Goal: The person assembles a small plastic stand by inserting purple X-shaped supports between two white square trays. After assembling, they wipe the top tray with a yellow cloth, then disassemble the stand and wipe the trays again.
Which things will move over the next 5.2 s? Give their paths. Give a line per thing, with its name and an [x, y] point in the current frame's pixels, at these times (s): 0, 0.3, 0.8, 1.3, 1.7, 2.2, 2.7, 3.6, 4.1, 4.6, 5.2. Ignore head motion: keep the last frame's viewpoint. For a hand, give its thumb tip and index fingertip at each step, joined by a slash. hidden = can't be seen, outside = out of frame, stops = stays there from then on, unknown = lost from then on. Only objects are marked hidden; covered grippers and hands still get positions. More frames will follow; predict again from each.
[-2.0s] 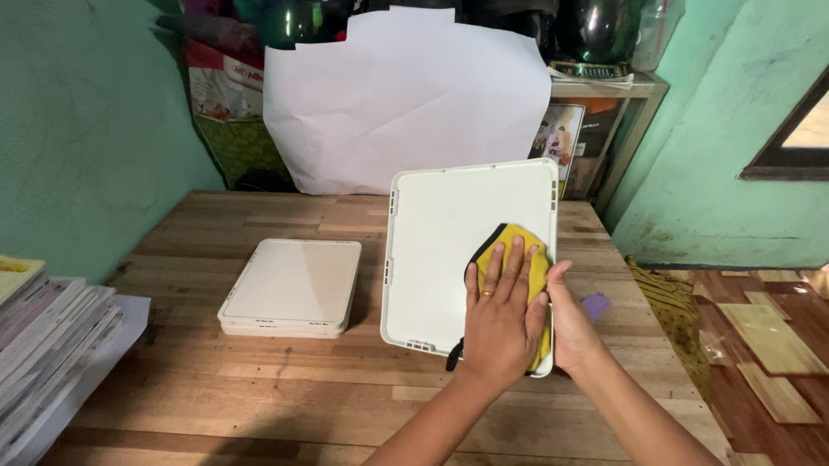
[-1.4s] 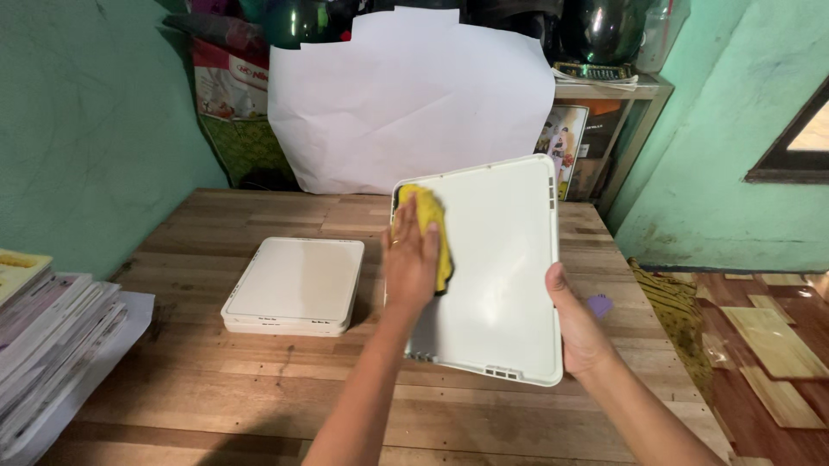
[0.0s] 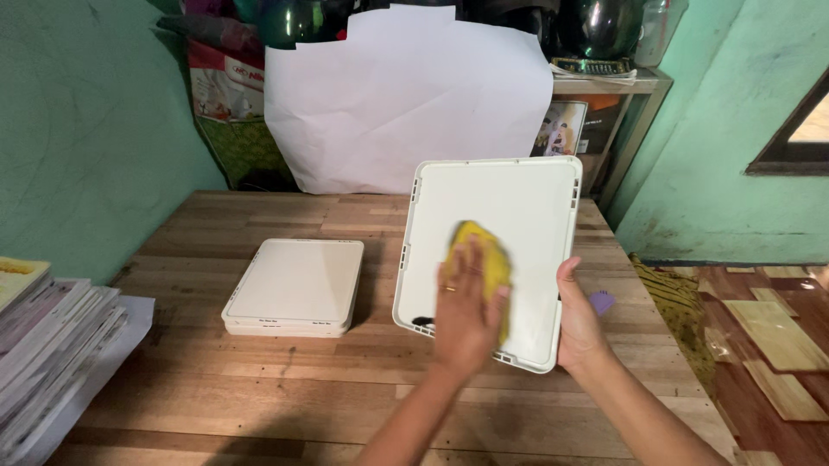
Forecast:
white square tray: [490, 259] [478, 266] [463, 278] [461, 285] [466, 311] [480, 268] [483, 202] [486, 243] [474, 253] [488, 246] [468, 263]
yellow cloth with black trim: [475, 276] [507, 281] [456, 253] [427, 245] [402, 261] [397, 298] [449, 314] [449, 255] [515, 276] [488, 270] [423, 243]
left hand: [504, 284]/[480, 244] [532, 305]/[518, 253] [483, 252]/[453, 214] [444, 231]/[417, 202] [401, 239]/[385, 220] [374, 259]/[372, 273] [420, 280]/[435, 289] [478, 251]/[447, 226] [539, 306]/[538, 261] [519, 288]/[495, 243] [444, 241]/[423, 210]
right hand: [577, 256]/[517, 252] [568, 265]/[514, 265] [548, 274]/[504, 274] [545, 279]/[502, 281] [534, 283]/[493, 292] [586, 252]/[533, 258] [496, 312]/[503, 268] [570, 258]/[543, 254] [579, 258]/[532, 255] [591, 261]/[543, 256] [560, 264]/[517, 269]

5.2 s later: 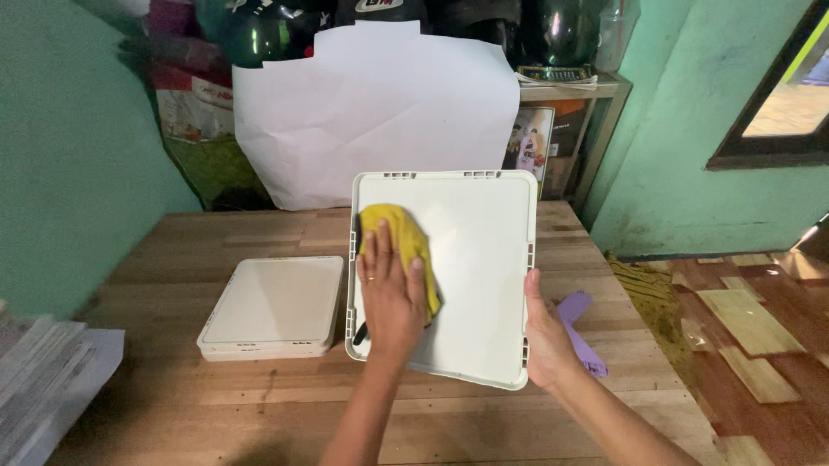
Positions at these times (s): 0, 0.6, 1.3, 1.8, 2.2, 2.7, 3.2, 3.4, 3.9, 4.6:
white square tray: [443, 274] [422, 294] [425, 279] [385, 285] [390, 270] [393, 257] [388, 261] [369, 278] stops
yellow cloth with black trim: [395, 259] [478, 251] [380, 323] [357, 339] [367, 319] [368, 299] [331, 322] [322, 338] [322, 349] [309, 371]
left hand: [415, 256]/[393, 226] [504, 268]/[494, 227] [387, 324]/[348, 296] [353, 333]/[340, 326] [363, 316]/[348, 307] [361, 301]/[352, 285] [340, 317]/[319, 309] [333, 342]/[312, 334] [316, 362]/[310, 336] [307, 353]/[284, 366]
right hand: [531, 273]/[492, 278] [518, 285]/[497, 285] [524, 273]/[495, 281] [460, 333]/[470, 319] [446, 348]/[470, 309] [445, 336]/[465, 308] [446, 334]/[475, 306] [439, 357]/[462, 321] [433, 394]/[449, 356] [401, 435]/[413, 370]

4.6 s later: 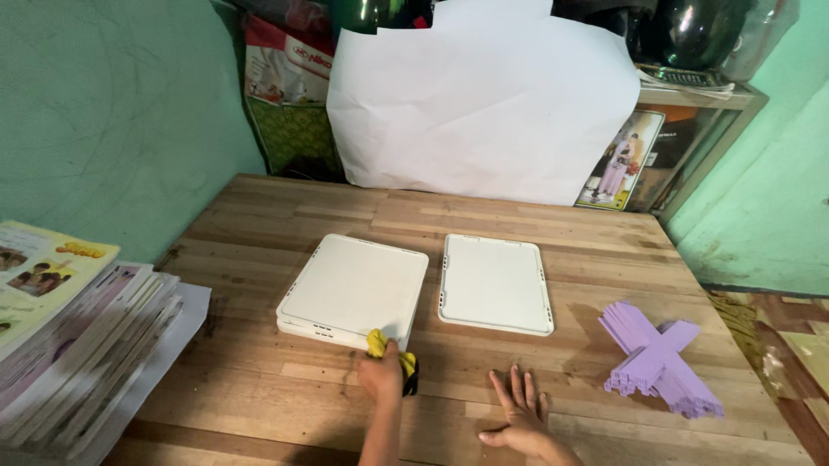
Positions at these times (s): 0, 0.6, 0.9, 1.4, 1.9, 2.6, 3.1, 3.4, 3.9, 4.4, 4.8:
white square tray: [355, 287] [372, 284] [441, 264] [597, 323] [604, 274] [610, 275] [620, 271] [601, 279] [594, 286] [577, 297] [598, 295]
yellow cloth with black trim: [392, 357] [385, 348] [399, 353] [463, 380] [524, 263] [580, 273] [666, 317] [681, 288] [649, 281] [708, 241] [560, 211]
left hand: [393, 339]/[367, 347] [388, 335]/[378, 330] [415, 336]/[408, 329] [495, 372]/[487, 348] [551, 267]/[516, 232] [596, 295]/[584, 252] [702, 362]/[676, 310] [708, 338]/[697, 289] [688, 308]/[655, 257] [741, 284]/[732, 236] [598, 210]/[572, 179]
right hand: [481, 439]/[495, 374] [486, 420]/[495, 373] [549, 362]/[536, 354] [696, 320]/[640, 323] [727, 299]/[643, 284] [757, 304]/[657, 282] [769, 303]/[664, 282] [753, 301]/[654, 288] [735, 309]/[659, 293] [736, 311]/[657, 299] [745, 311]/[655, 298]

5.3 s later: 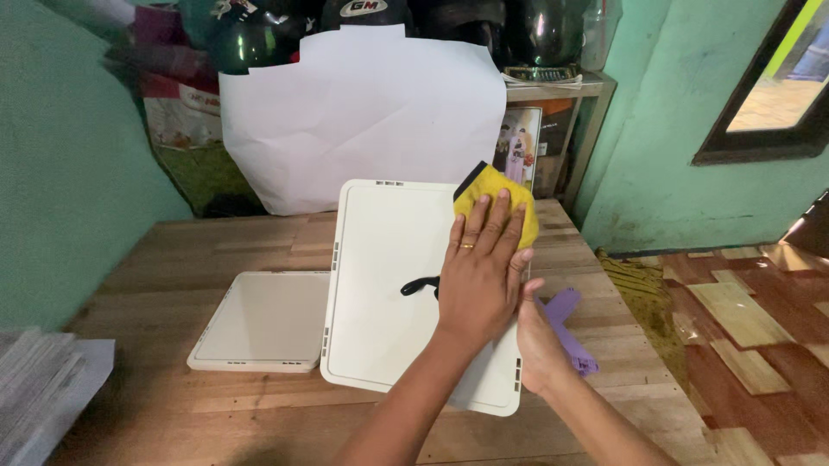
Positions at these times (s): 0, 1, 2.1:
white square tray: [427, 291] [475, 257] [462, 257]
yellow cloth with black trim: [495, 214] [458, 283] [507, 283]
left hand: [525, 248]/[516, 205] [483, 306]/[465, 268] [538, 324]/[527, 280]
right hand: [533, 278]/[495, 276] [573, 262]/[516, 251] [567, 263]/[516, 258]

